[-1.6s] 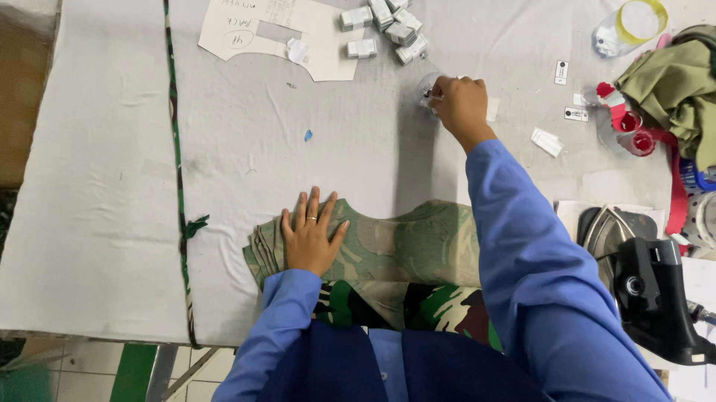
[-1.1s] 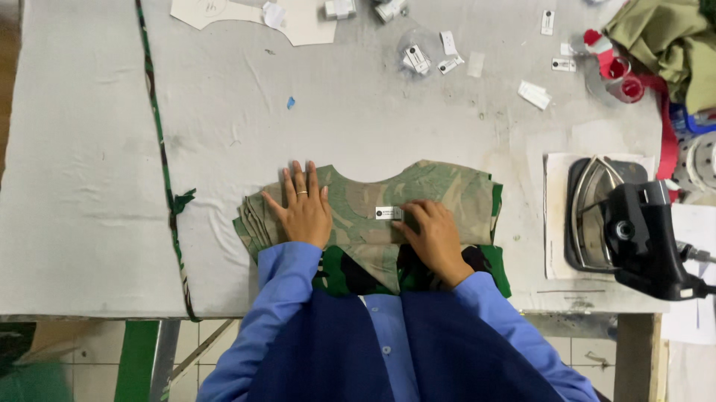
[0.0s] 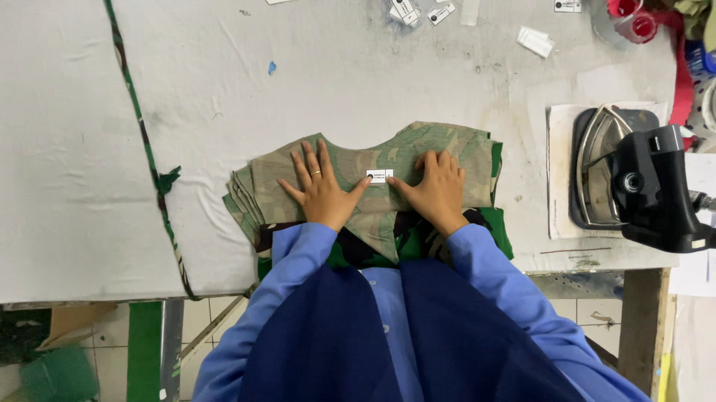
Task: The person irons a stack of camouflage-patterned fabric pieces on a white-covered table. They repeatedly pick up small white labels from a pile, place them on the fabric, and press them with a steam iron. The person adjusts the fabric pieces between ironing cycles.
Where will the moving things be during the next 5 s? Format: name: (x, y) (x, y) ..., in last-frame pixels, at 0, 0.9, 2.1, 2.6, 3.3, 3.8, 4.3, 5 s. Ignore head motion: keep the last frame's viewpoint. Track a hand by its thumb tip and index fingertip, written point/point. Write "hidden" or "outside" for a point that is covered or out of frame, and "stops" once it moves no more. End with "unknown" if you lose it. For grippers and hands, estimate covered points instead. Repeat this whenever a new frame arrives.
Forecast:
black steam iron: (640, 181) (380, 168) (623, 174) stops
camouflage fabric piece: (380, 238) (380, 238) (378, 247) (379, 212) (374, 183) stops
left hand: (367, 181)/(321, 141) (262, 158)/(255, 160) (366, 179)/(365, 182) (317, 200)/(302, 196) (292, 162)/(287, 157) (285, 151)/(278, 150) (330, 179)/(324, 146) (312, 156)/(299, 164)
right hand: (390, 184)/(421, 169) (348, 200)/(342, 164) (404, 238)/(404, 206) (433, 218)/(455, 220) (447, 151)/(467, 146) (460, 135)/(458, 132) (421, 120)/(433, 84) (420, 17)/(410, 3)

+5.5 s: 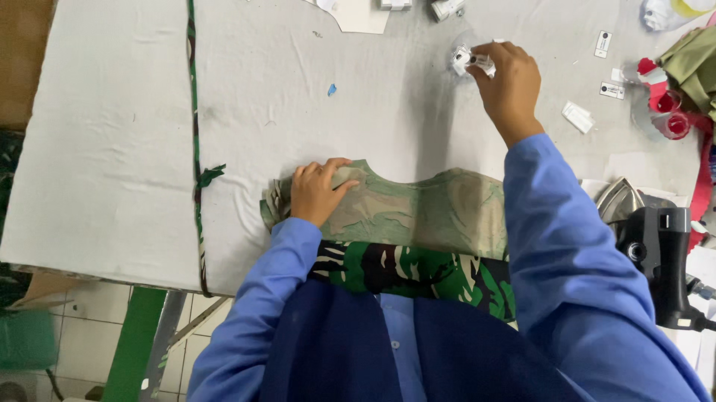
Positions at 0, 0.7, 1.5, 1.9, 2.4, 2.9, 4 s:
black steam iron: (647, 255) (647, 255) (647, 255) (647, 255) (647, 255) (631, 249) (635, 244)
small white label: (481, 61) (401, 217) stops
left hand: (354, 181)/(345, 163) (356, 197)/(320, 163) (392, 213)/(352, 169) (392, 214)/(353, 169) (392, 212)/(358, 171) (305, 178)/(297, 169) (288, 174)/(280, 173)
right hand: (469, 69)/(473, 56) (417, 221)/(441, 217) (414, 216)/(442, 214) (414, 216)/(442, 213) (420, 216)/(445, 211) (625, 208)/(658, 208) (650, 193)/(675, 204)

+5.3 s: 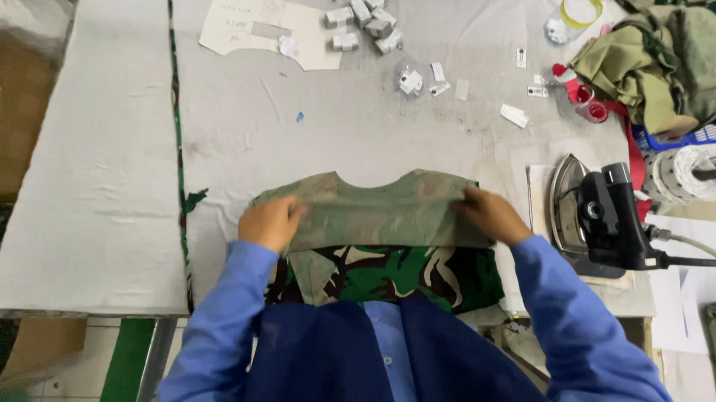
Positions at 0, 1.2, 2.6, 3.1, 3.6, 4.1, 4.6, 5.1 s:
black steam iron: (600, 214) (600, 214) (600, 214) (600, 214) (600, 214) (600, 204) (392, 201) (529, 207)
small white label: hidden (428, 82) (378, 207) stops
left hand: (303, 211)/(298, 204) (319, 177)/(294, 155) (362, 214)/(337, 186) (364, 210)/(327, 176) (364, 212)/(328, 176) (304, 186)/(284, 170) (280, 181)/(282, 181) (280, 180)/(279, 182)
right hand: (462, 213)/(459, 202) (425, 88)/(428, 80) (384, 216)/(409, 203) (388, 213)/(412, 202) (389, 213)/(411, 204) (607, 171)/(637, 164) (364, 214)/(377, 190) (510, 182)/(529, 175)

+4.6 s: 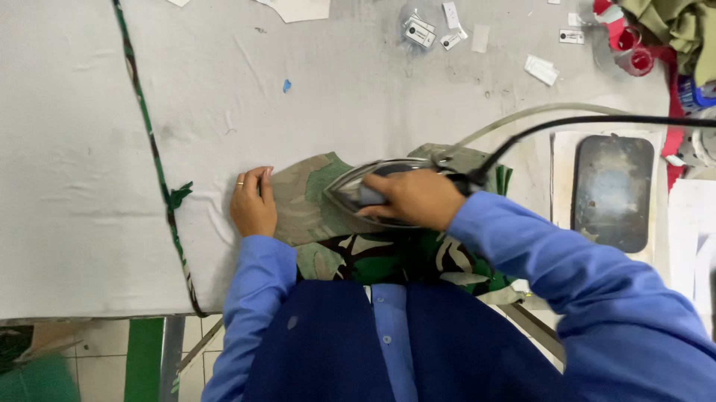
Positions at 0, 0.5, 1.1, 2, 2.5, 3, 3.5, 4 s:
black steam iron: (394, 194) (545, 192) (624, 192) stops
camouflage fabric piece: (386, 259) (386, 259) (378, 265) (379, 201) (380, 204) (375, 200) stops
left hand: (266, 173)/(268, 172) (266, 172)/(266, 173) (327, 209)/(317, 195) (303, 181)/(297, 181) (288, 167)/(271, 155) (353, 190)/(340, 157) stops
right hand: (364, 215)/(377, 184) (526, 166)/(546, 154) (429, 261)/(431, 240) (470, 172)/(473, 167) (458, 157)/(471, 141) (434, 52)/(437, 45) (423, 44)/(425, 39) (419, 42)/(419, 36)

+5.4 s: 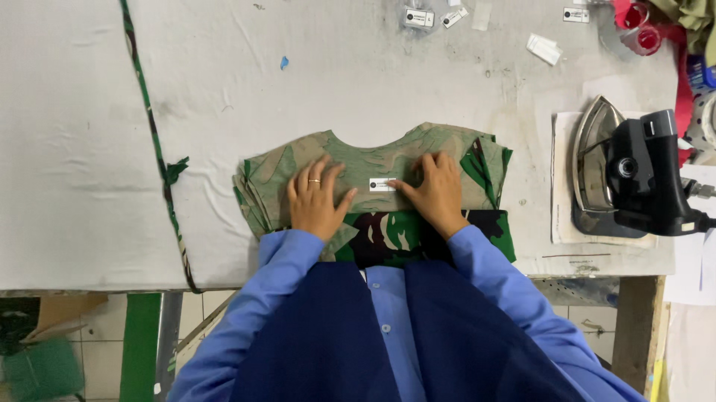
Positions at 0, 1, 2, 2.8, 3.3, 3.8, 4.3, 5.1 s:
black steam iron: (632, 170) (632, 170) (387, 176) (623, 182) stops
camouflage fabric piece: (385, 236) (385, 236) (385, 236) (375, 238) (378, 180) stops
left hand: (353, 192)/(339, 171) (362, 178)/(325, 139) (237, 164)/(223, 152) (316, 191)/(314, 191) (266, 146)/(253, 145) (298, 152)/(290, 150) (300, 145)/(284, 147) (349, 170)/(343, 138)
right hand: (393, 185)/(418, 172) (414, 166)/(437, 153) (351, 200)/(365, 170) (407, 206)/(426, 163) (475, 158)/(476, 149) (460, 147)/(470, 148) (460, 135)/(466, 135) (423, 16)/(419, 14)

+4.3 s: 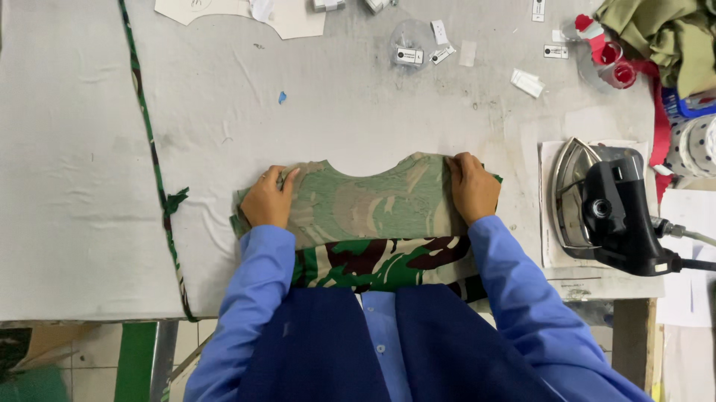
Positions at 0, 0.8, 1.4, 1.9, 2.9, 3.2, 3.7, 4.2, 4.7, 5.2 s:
small white label: hidden hidden (409, 56) (408, 52) (380, 218) (381, 215) (372, 197) stops
left hand: (298, 171)/(282, 173) (345, 195)/(339, 165) (344, 194)/(338, 165) (344, 195)/(337, 166) (332, 199)/(303, 171) (314, 195)/(282, 170) (346, 202)/(304, 175) (360, 207)/(313, 170) (357, 204)/(313, 168) (309, 188)/(282, 162)
right hand: (452, 160)/(458, 161) (415, 49)/(411, 47) (416, 63)/(413, 52) (414, 50)/(414, 49) (387, 225)/(390, 214) (386, 220)/(389, 209) (383, 200)/(393, 191) (383, 201)/(402, 193) (384, 201)/(403, 193) (577, 157)/(617, 155)

